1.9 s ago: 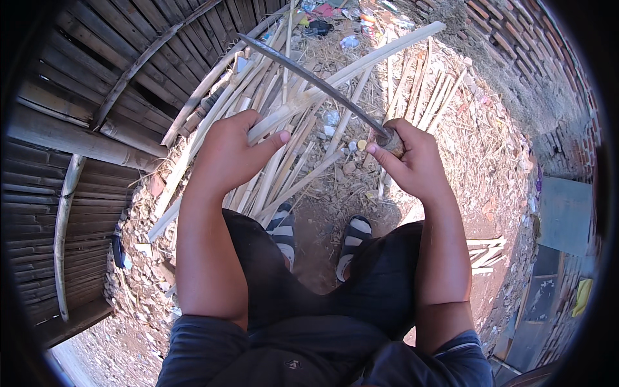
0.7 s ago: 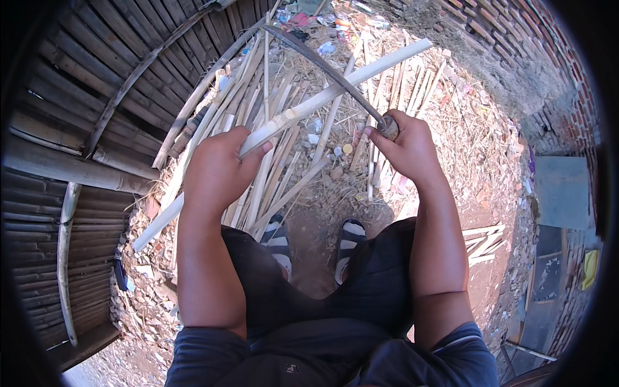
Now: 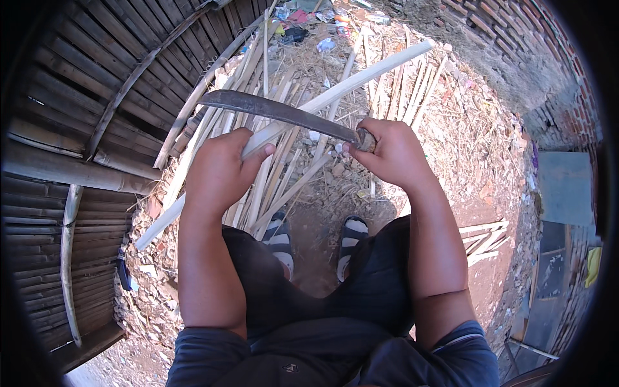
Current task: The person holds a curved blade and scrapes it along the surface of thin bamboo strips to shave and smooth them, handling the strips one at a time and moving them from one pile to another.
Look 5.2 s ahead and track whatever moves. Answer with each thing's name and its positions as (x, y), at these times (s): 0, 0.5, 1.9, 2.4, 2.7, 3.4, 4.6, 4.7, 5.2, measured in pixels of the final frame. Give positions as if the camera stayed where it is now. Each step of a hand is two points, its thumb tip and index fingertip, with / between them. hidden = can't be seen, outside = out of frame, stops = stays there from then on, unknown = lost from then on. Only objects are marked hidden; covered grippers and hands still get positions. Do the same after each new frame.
curved machete: (290, 114) (300, 111) (325, 84) (332, 83) (327, 87) (310, 103) (338, 81) (337, 79) (306, 120)
right hand: (350, 148)/(364, 139) (358, 149)/(369, 138) (366, 137)/(378, 132) (370, 136)/(379, 131) (366, 137)/(378, 131) (365, 143)/(377, 134) (375, 129)/(387, 124) (375, 130)/(387, 126) (369, 153)/(373, 138)

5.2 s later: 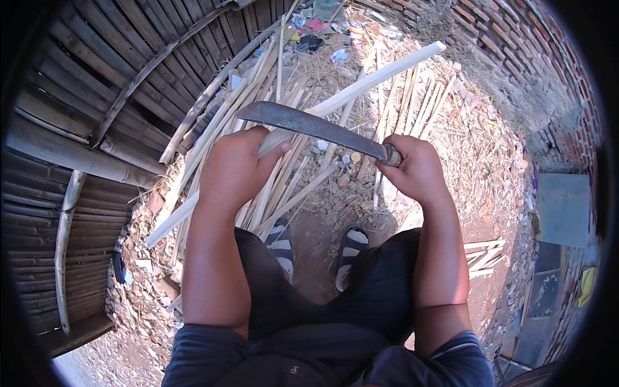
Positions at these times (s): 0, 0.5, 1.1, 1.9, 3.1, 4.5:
curved machete: (321, 129) (314, 129) (313, 129) (364, 92) (314, 127) (306, 129)
right hand: (379, 165)/(385, 152) (372, 161)/(383, 151) (371, 159)/(382, 147) (391, 143)/(402, 142) (371, 158)/(380, 145) (366, 160)/(376, 150)

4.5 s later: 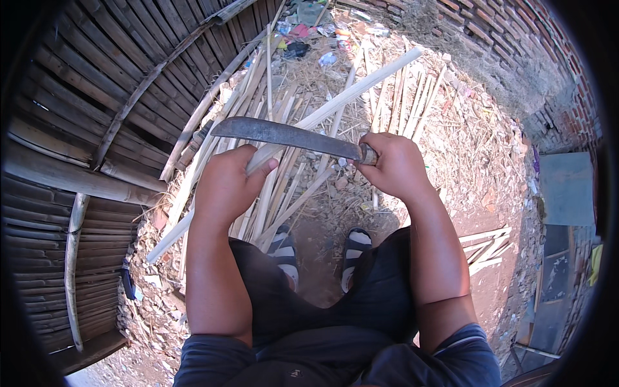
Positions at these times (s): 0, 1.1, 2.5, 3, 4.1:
curved machete: (295, 137) (293, 139) (359, 84) (329, 106) (330, 104)
right hand: (357, 162)/(366, 152) (360, 163)/(365, 149) (386, 138)/(395, 135) (371, 149)/(380, 142) (372, 148)/(382, 140)

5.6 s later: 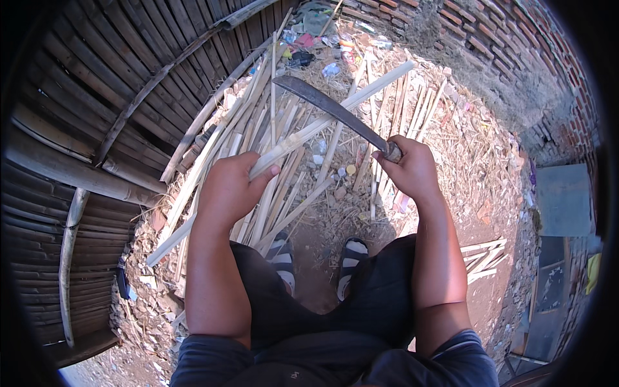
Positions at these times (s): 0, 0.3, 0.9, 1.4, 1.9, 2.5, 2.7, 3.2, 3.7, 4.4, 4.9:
curved machete: (340, 113) (316, 135) (314, 136) (298, 154) (328, 124) (338, 116) (301, 148) (305, 144) (339, 112) (323, 125) (301, 155)
left hand: (274, 170)/(254, 175) (274, 169)/(254, 171) (273, 170)/(254, 171) (274, 170)/(254, 170) (275, 169)/(254, 174) (274, 168)/(253, 174) (271, 170)/(250, 173) (275, 170)/(253, 173) (274, 170)/(254, 173) (272, 171)/(254, 172) (276, 172)/(260, 161)
right hand: (376, 158)/(386, 152) (368, 169)/(374, 155) (367, 168)/(374, 156) (361, 175)/(364, 159) (371, 162)/(379, 153) (375, 159)/(384, 151) (362, 171)/(367, 157) (361, 171)/(367, 158) (373, 157)/(383, 151) (366, 165)/(375, 158) (358, 178)/(363, 165)

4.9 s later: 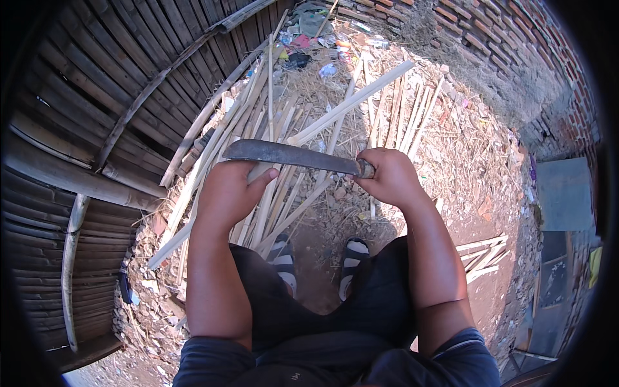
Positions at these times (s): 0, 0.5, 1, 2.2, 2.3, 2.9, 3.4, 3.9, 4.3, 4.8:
curved machete: (299, 157) (294, 158) (349, 109) (357, 102) (346, 111) (351, 108) (359, 101) (352, 107) (303, 153) (317, 137)
left hand: (274, 174)/(258, 164) (270, 172)/(252, 167) (269, 172)/(251, 176) stops
right hand: (356, 179)/(361, 165) (350, 181)/(356, 164) (377, 155)/(387, 150) (383, 152)/(394, 149) (376, 157)/(387, 152) (379, 154)/(389, 151) (384, 152)/(395, 149) (382, 154)/(391, 150) (362, 172)/(368, 160) (366, 168)/(374, 157)

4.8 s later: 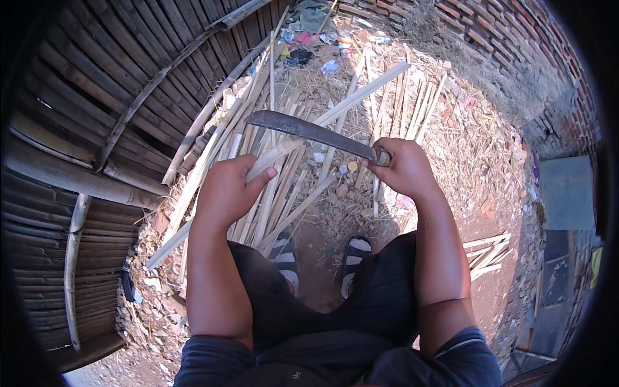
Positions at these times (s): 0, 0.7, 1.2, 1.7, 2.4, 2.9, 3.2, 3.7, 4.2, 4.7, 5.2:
curved machete: (319, 134) (304, 149) (307, 143) (335, 117) (311, 139) (351, 108) (305, 157) (324, 131) (350, 111) (335, 120) (336, 120)
right hand: (369, 165)/(377, 154) (365, 169)/(370, 156) (363, 167)/(370, 155) (370, 158)/(381, 152) (359, 169)/(369, 157) (377, 154)/(389, 150) (357, 179)/(365, 164) (366, 167)/(375, 155) (378, 156)/(389, 150) (371, 161)/(383, 154) (372, 159)/(384, 153)

